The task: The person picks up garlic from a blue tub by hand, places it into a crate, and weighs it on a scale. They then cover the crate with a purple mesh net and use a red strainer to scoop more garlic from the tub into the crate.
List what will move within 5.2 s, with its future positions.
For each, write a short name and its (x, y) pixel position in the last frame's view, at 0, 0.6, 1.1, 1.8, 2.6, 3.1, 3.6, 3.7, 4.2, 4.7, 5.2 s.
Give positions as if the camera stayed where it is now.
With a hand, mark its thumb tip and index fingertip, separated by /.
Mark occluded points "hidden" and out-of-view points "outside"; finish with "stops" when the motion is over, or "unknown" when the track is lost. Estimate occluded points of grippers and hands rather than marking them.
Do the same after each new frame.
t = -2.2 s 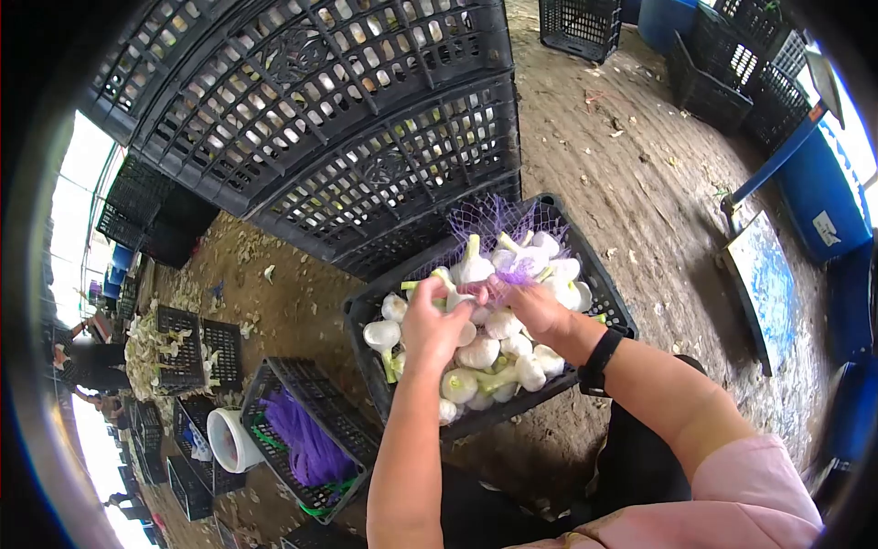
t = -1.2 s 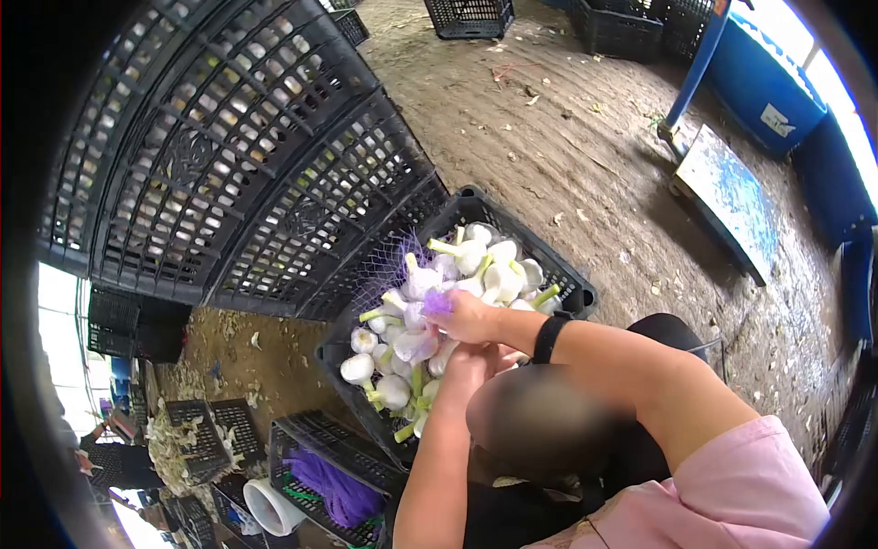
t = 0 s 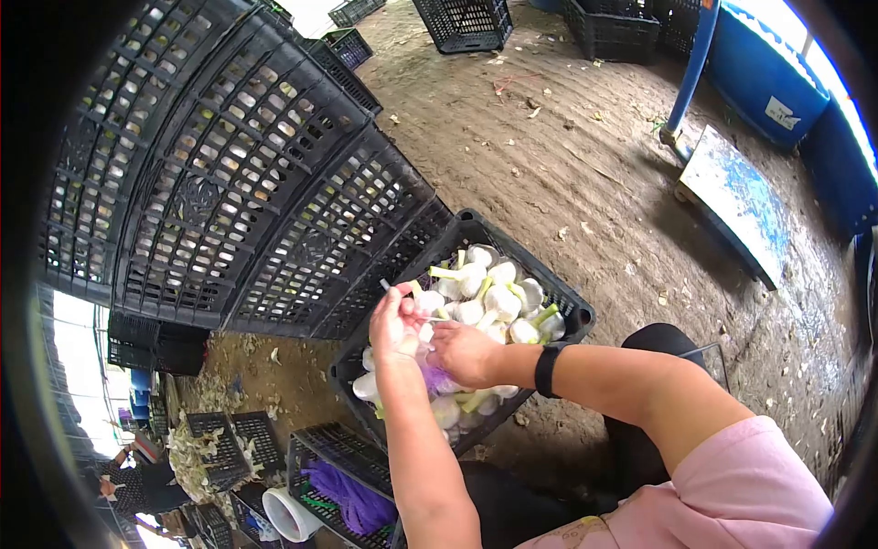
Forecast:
purple mesh bag around garlic: (436, 368) (436, 331) (427, 353) (454, 369) (450, 371) (459, 369) (463, 357) (472, 357) (479, 336) (495, 337) (484, 323)
left hand: (390, 285)/(407, 286) (511, 406)/(506, 403) (462, 373)/(466, 353) (434, 332)/(431, 331) (412, 326)/(416, 327) (453, 329)/(456, 328) (444, 326)/(449, 330) (446, 328)/(449, 329) (448, 335)/(443, 332) (426, 335)/(422, 332) (422, 394)/(422, 392)
right hand: (451, 370)/(442, 361) (429, 343)/(429, 352) (461, 363)/(427, 345) (465, 358)/(444, 349) (455, 348)/(431, 351) (459, 303)/(459, 299) (440, 320)/(445, 315) (445, 326)/(451, 321) (451, 333)/(450, 325) (444, 326)/(441, 331) (454, 299)/(456, 296)

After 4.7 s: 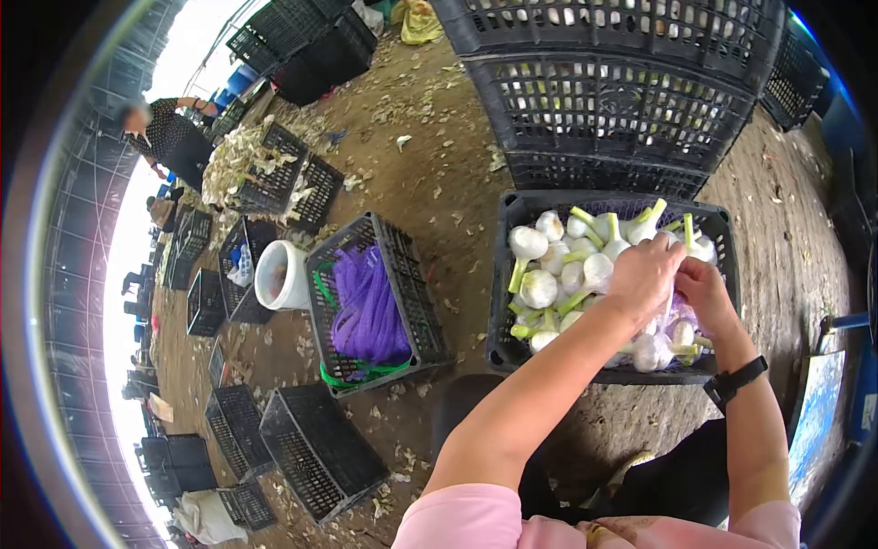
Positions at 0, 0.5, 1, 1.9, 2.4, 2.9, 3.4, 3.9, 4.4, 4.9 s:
purple mesh bag around garlic: (678, 318) (685, 303) (650, 298) stops
bundle of purple mesh nets: (368, 307) (368, 307) (368, 307) (349, 308) (351, 310) (365, 304) (370, 307) stops
single purple mesh net: hidden hidden hidden hidden (389, 311) (395, 337) (401, 380) (432, 351) (604, 334) (632, 394)
left hand: (671, 267)/(670, 262) (645, 310)/(640, 308) (359, 310)/(347, 311) (352, 328)/(351, 330) (388, 346)/(387, 346) (387, 277)/(388, 288) (344, 283)/(350, 290) (408, 369)/(404, 359) (395, 356)/(393, 353) unknown
right hand: (672, 273)/(663, 273) (689, 262)/(690, 262) (737, 266)/(725, 259) (413, 364)/(408, 364) (396, 332)/(398, 339) (400, 345)/(402, 353) (414, 386)/(408, 386) (421, 337)/(411, 341) (831, 282)/(838, 278) unknown

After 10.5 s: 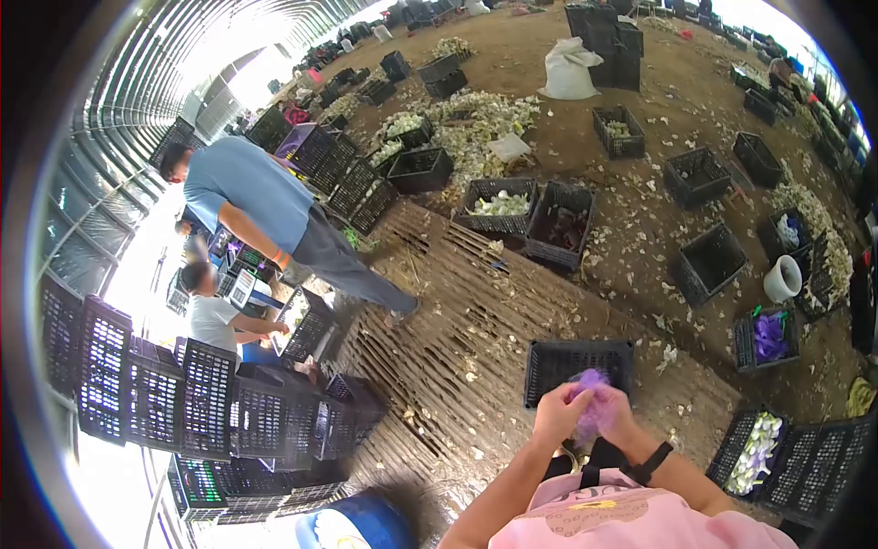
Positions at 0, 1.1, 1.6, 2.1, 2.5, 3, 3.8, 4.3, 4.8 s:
single purple mesh net: (590, 405) (640, 403) (606, 398) (608, 383) (580, 361) (574, 374) (584, 357) (591, 366) (593, 360)
left hand: (588, 393)/(582, 389) (513, 424)/(516, 427) (452, 403)/(455, 407) (485, 374)/(484, 377) (476, 362)/(475, 364) (485, 370)/(486, 374) (519, 362)/(518, 363) (519, 374)/(521, 377) (528, 383)/(530, 386)
right hand: (587, 397)/(584, 398) (742, 368)/(738, 357) (720, 365)/(717, 362) (709, 357)/(704, 362) (676, 356)/(671, 359) (639, 364)/(641, 371) (638, 363)/(637, 372) (644, 362)/(639, 363) (656, 348)/(653, 348)

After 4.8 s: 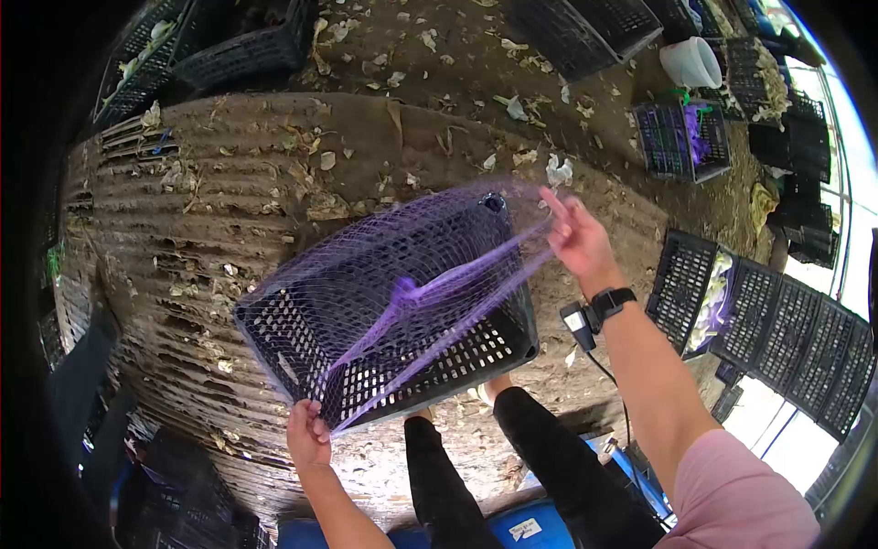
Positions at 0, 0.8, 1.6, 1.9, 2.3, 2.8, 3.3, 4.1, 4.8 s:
single purple mesh net: (406, 294) (423, 336) (443, 336) (441, 328) (453, 330) (538, 405) (446, 496) (462, 522) (462, 522)
black plastic crate: (391, 313) (391, 313) (391, 304) (383, 309) (388, 324) (467, 433) (421, 506) (460, 520) (460, 520)
left hand: (295, 404)/(304, 403) (313, 439)/(311, 439) (310, 411)/(319, 403) (296, 392)/(303, 388) (279, 432)/(285, 439) outside/(442, 548) outside outside outside
right hand: (575, 205)/(570, 209) (537, 357)/(532, 344) (554, 316)/(551, 298) (536, 260)/(522, 249) (517, 313)/(513, 272) (523, 514)/(484, 470) outside outside outside

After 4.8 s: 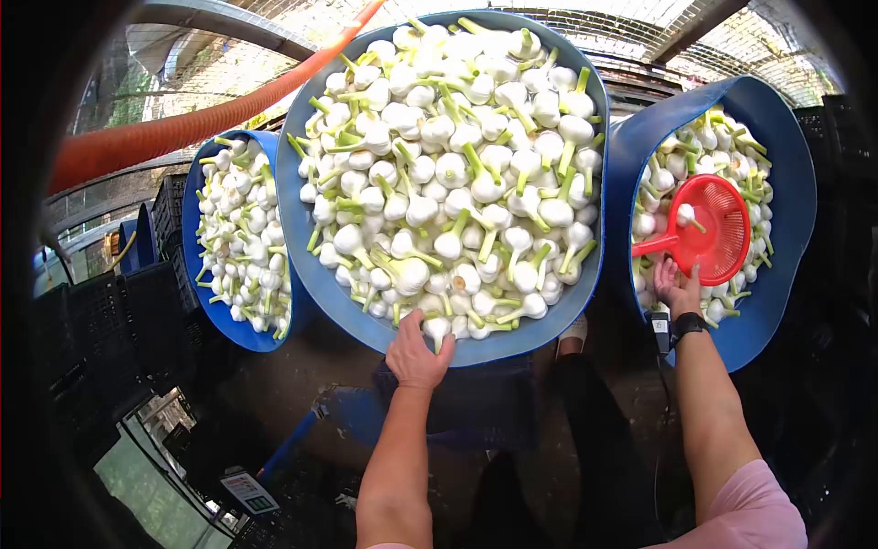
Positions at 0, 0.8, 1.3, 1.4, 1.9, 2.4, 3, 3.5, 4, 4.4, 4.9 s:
red plastic strainer: (708, 229) (741, 251) (789, 315) (780, 300) (486, 166) (462, 173) (468, 196) (527, 309) (515, 397) (477, 408) (482, 402)
garlic bulb with green stem: (438, 329) (405, 386) (446, 395) (446, 395) (446, 395) (446, 395) (446, 395) (446, 395) (457, 386) (445, 433) (443, 441)
scoopful of garlic bulbs: hidden hidden hidden hidden hidden hidden (454, 194) (500, 336) (497, 413) (461, 423) (465, 415)
left hand: (445, 336)/(419, 312) (387, 428)/(389, 401) (430, 463)/(441, 457) (423, 468)/(429, 461) (421, 333)/(391, 345) (433, 330)/(410, 336) (433, 337)/(409, 337) (442, 420)/(427, 421) (461, 388)/(449, 390) (437, 442)/(443, 427) (437, 451)/(441, 435)
right hand: (697, 260)/(674, 264) (754, 286)/(736, 275) (773, 350)/(799, 352) (768, 357)/(803, 347) (528, 202)/(520, 152) (483, 215)/(485, 223) (513, 221)/(503, 216) (530, 390)/(533, 360) (500, 441)/(513, 420) (465, 453)/(479, 432) (474, 447)/(483, 430)

